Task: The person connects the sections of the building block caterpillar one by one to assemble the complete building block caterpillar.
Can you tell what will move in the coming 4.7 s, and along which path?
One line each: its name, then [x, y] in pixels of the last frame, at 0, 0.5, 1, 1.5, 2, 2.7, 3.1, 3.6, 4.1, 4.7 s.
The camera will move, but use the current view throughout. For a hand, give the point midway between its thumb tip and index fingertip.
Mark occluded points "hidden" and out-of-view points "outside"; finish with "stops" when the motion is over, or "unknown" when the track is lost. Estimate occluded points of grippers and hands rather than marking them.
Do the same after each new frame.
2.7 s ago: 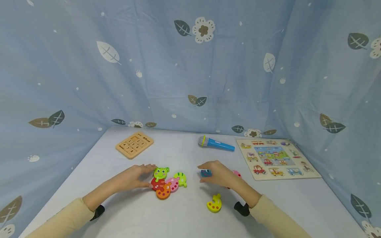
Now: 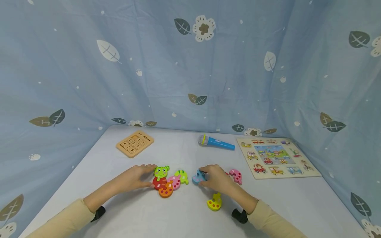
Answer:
blue caterpillar segment: [199, 177] [195, 179] [189, 181] [188, 182] stops
right hand: [197, 179] [194, 182] [188, 182] [187, 184] [186, 186] [188, 185] [194, 187] [202, 194] [210, 199] [216, 204]

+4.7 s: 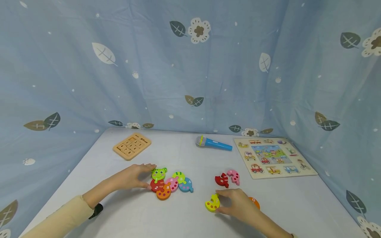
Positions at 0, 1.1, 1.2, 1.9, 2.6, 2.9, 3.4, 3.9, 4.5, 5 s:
yellow caterpillar segment: [213, 204] [208, 200] [207, 200] [198, 194] [194, 191] stops
right hand: [214, 205] [208, 203] [207, 203] [198, 195] [193, 192] [193, 192] unknown

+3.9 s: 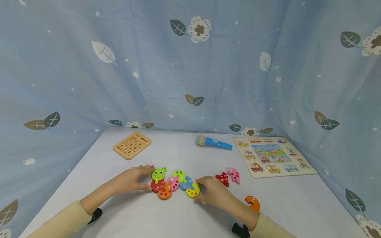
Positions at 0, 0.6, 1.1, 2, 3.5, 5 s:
red caterpillar segment: [223, 178] [223, 178] [223, 178] [221, 179] [208, 183] [201, 183]
right hand: [193, 193] [204, 194] [220, 186] [220, 183] [206, 185] [197, 186]

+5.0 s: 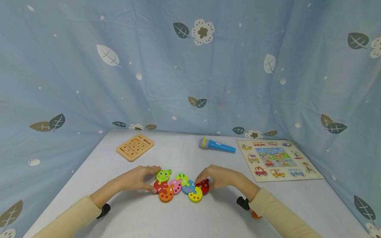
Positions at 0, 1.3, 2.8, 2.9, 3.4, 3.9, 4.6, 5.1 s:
pink caterpillar segment: hidden hidden [236, 178] [236, 178] [233, 178] [221, 179] [212, 179] [210, 179]
right hand: [200, 189] [214, 186] [235, 181] [235, 181] [231, 180] [218, 182] [209, 182] [207, 183]

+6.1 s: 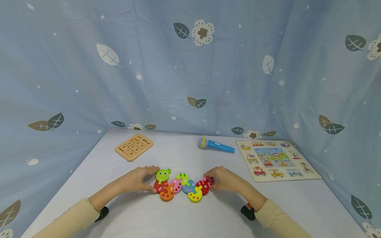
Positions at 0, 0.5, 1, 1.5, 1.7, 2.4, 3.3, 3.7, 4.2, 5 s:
orange caterpillar tail segment: [249, 206] [249, 206] [249, 206] [249, 206] [249, 206] [254, 209] [252, 207] [244, 203] [235, 197] [222, 187]
right hand: [206, 184] [210, 183] [223, 189] [233, 198] [237, 203] [250, 211] [250, 212] [242, 207] [232, 200] [220, 191]

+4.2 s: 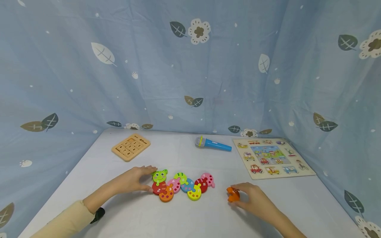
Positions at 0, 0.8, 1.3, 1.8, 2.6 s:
orange caterpillar tail segment: [233, 194] [221, 185] [218, 184] [216, 184] [215, 185]
right hand: [230, 198] [218, 189] [215, 188] [213, 188] [212, 189]

